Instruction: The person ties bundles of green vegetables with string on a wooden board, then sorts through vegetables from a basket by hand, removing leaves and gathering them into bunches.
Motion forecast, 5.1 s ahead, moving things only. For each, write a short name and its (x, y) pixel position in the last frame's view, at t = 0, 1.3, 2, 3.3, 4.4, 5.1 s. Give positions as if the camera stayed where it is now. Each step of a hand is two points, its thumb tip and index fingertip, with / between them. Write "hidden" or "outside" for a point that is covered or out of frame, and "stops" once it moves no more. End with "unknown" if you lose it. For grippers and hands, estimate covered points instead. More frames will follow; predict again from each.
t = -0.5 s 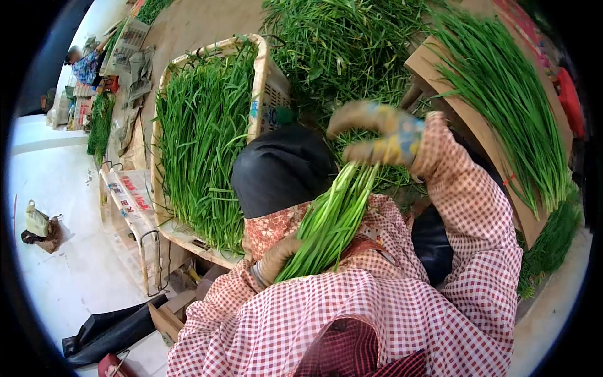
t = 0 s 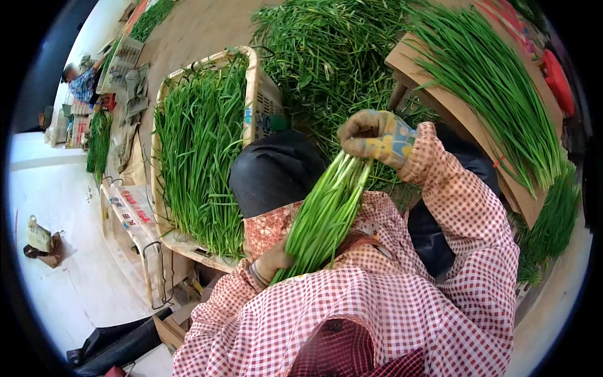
bunch of green garlic chives: (320, 224) (300, 220) (296, 202) (333, 225) (256, 35) outside
left hand: (298, 259)/(319, 228) (279, 249)/(311, 239) (292, 251)/(299, 212) (292, 255)/(266, 176) (335, 108)/(334, 78) (468, 47)/(454, 8)
right hand: (349, 148)/(343, 136) (330, 181)/(332, 168) (349, 168)/(344, 142) (473, 111)/(435, 96) (403, 203)/(406, 160) (427, 13)/outside

